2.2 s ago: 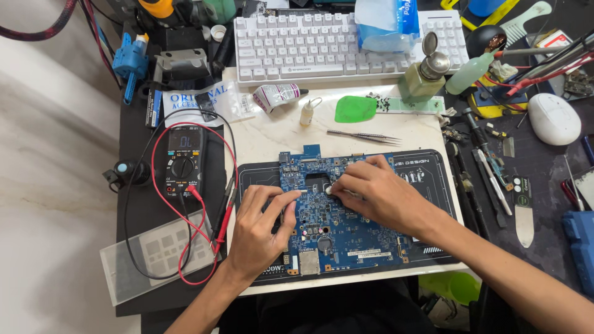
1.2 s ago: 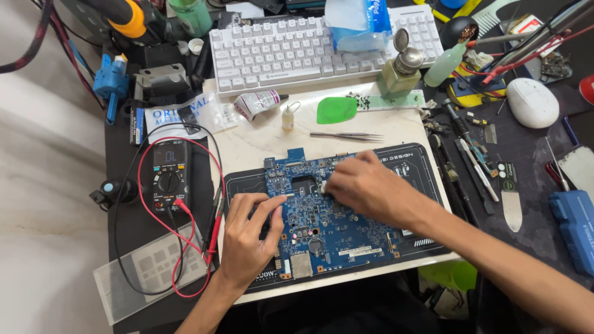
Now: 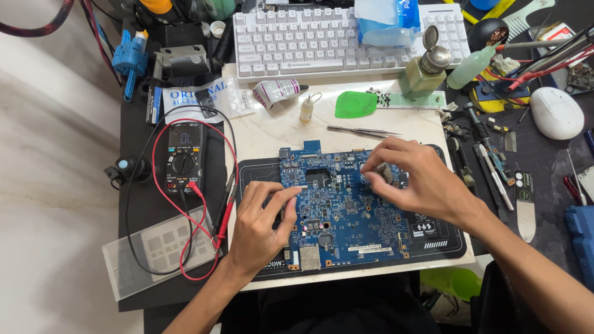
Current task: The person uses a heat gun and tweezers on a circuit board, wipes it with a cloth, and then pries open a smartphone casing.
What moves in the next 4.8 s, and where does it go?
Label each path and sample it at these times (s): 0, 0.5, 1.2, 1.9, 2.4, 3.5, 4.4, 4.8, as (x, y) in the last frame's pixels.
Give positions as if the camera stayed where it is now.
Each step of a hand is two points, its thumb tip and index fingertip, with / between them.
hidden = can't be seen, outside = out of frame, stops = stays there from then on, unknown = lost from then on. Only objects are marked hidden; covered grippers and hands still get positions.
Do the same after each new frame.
blue circuit board: (343, 210) (343, 210) (343, 210) (343, 210) (343, 210) (328, 197) (426, 210) outside
small crumpled wiping cloth: (379, 173) (349, 170) (331, 181) (336, 182) (418, 111) stops
left hand: (293, 202)/(297, 189) (293, 202)/(296, 189) (291, 202)/(295, 188) (292, 202)/(295, 189) (288, 198)/(290, 186) (258, 205)/(263, 179) (348, 235)/(341, 173) outside/(593, 262)
right hand: (372, 179)/(370, 174) (355, 178)/(351, 170) (342, 195)/(334, 183) (350, 191)/(343, 184) (449, 161)/(450, 121) (441, 223)/(419, 203) (517, 249)/(504, 203) outside

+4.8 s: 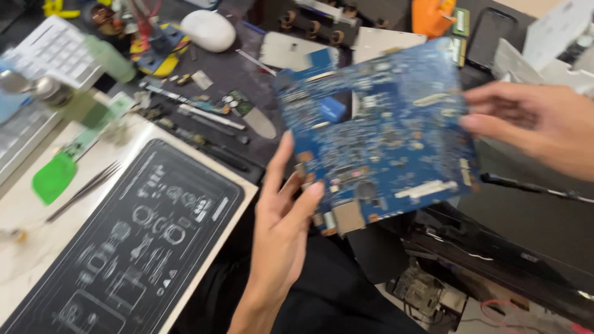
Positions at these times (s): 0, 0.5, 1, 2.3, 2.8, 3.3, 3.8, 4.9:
blue circuit board: (379, 139) (481, 163) (483, 174) (523, 186) (496, 167) stops
thin screwdriver: (529, 186) outside outside hidden hidden hidden hidden hidden
blue-handled glue remover tool: (331, 109) (331, 109) (331, 109) (331, 109) (331, 109) (330, 95) (325, 111) (333, 109)
flux syringe: (323, 9) (323, 9) (323, 9) (323, 9) (323, 9) (323, 9) (323, 9) outside
left hand: (317, 190)/(289, 140) (399, 159)/(401, 118) (424, 165)/(426, 128) (485, 192)/(477, 164) (326, 207)/(344, 186) (264, 202)/(278, 187) (282, 176)/(296, 163) (270, 161)/(283, 150)
right hand: (475, 130)/(469, 114) (571, 236)/(572, 212) outside (506, 120)/(511, 101) (336, 84)/(327, 53) (309, 98)/(313, 63) (310, 109)/(307, 76) outside

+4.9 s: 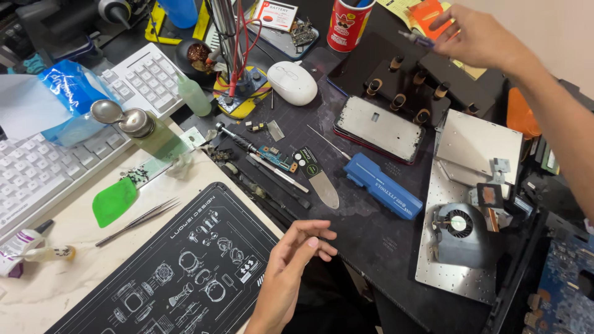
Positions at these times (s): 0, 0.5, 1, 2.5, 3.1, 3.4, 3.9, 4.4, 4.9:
flux syringe: (425, 40) (418, 53) (409, 53) stops
black smartphone: (464, 88) (464, 88) (476, 86) (264, 189) (124, 305) (122, 305) (195, 265) (204, 259) (204, 265)
small brass and black clamp: (473, 109) (473, 109) (473, 109) hidden (178, 333) (195, 323) (251, 306) stops
left hand: (314, 238)/(329, 226) (310, 236)/(324, 224) (306, 238)/(321, 225) (272, 236)/(252, 197) (142, 290)/(136, 253) (154, 286)/(110, 265) (216, 250)/(186, 218) (222, 251)/(201, 220) (221, 248)/(206, 218)
right hand: (436, 48)/(436, 27) (438, 59)/(438, 40) (459, 101)/(477, 65) (292, 191)/(289, 168) (184, 315)/(218, 308) (193, 317)/(220, 303) (264, 314)/(271, 286) (267, 297)/(273, 283) (271, 308)/(256, 293)

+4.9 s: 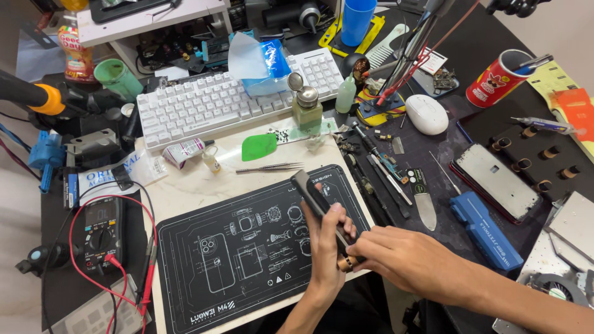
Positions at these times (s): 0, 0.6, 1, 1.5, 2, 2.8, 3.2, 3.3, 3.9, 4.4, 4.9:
black smartphone: (323, 213) (349, 215) (357, 218) (364, 218) (366, 216) (274, 204) (237, 204) (235, 207) (251, 219) (238, 175) (226, 203)
small brass and black clamp: (347, 263) (387, 270) (505, 152) (574, 140) hidden hidden hidden hidden hidden hidden hidden
left hand: (337, 207)/(324, 183) (365, 211)/(352, 186) (374, 215)/(367, 192) (381, 220)/(374, 194) (384, 219)/(375, 191) (284, 207)/(293, 176) (208, 182)/(264, 176) (208, 184)/(265, 179) (215, 186)/(282, 203) (178, 186)/(231, 177) (231, 193)/(220, 175)
right hand: (361, 274)/(353, 256) (400, 282)/(391, 260) (521, 166)/(521, 151) (565, 147)/(574, 141) (534, 151)/(548, 135) (302, 176)/(292, 161) (297, 163)/(292, 148) (294, 162)/(289, 144) (269, 193)/(262, 181) (273, 178)/(274, 163) (246, 242)/(236, 204)

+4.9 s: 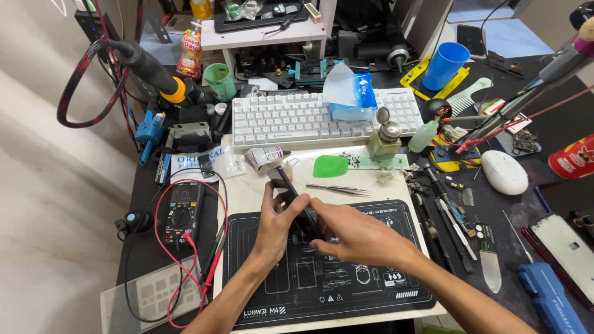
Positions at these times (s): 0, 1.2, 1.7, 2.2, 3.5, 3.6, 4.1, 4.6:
black smartphone: (297, 206) (294, 218) (293, 216) stops
left hand: (303, 198)/(292, 179) (309, 202)/(292, 190) stops
right hand: (312, 247)/(307, 209) (318, 250)/(306, 220) (316, 249)/(306, 219) (315, 246)/(304, 226) (317, 246)/(301, 218) (317, 248)/(302, 220) (317, 244)/(305, 214) (317, 240)/(304, 218)

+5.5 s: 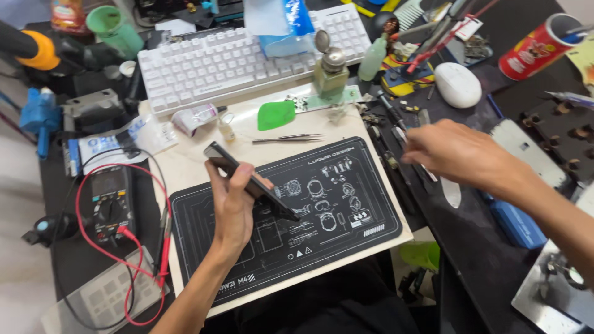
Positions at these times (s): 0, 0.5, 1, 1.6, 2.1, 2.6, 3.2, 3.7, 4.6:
black smartphone: (251, 182) (264, 189) (243, 178) (222, 177) (223, 177) (221, 178) (221, 182) stops
flat metal pry blade with black grip: (449, 186) (443, 174) (419, 119) (301, 164) (306, 163) (303, 181) (297, 228) stops
left hand: (247, 167)/(233, 158) (263, 176)/(250, 167) (231, 167)/(214, 156) (213, 165)/(191, 163) (216, 165)/(194, 162) (218, 166)/(195, 162) (226, 172)/(186, 165) (227, 173)/(182, 167) (225, 172)/(179, 166)
right hand: (408, 160)/(417, 156) (439, 184)/(457, 158) (424, 155)/(424, 144) (279, 179)/(276, 169) (285, 185)/(284, 173) (282, 189)/(280, 178) (284, 201)/(278, 192) (278, 201)/(273, 191) (278, 203)/(277, 194)

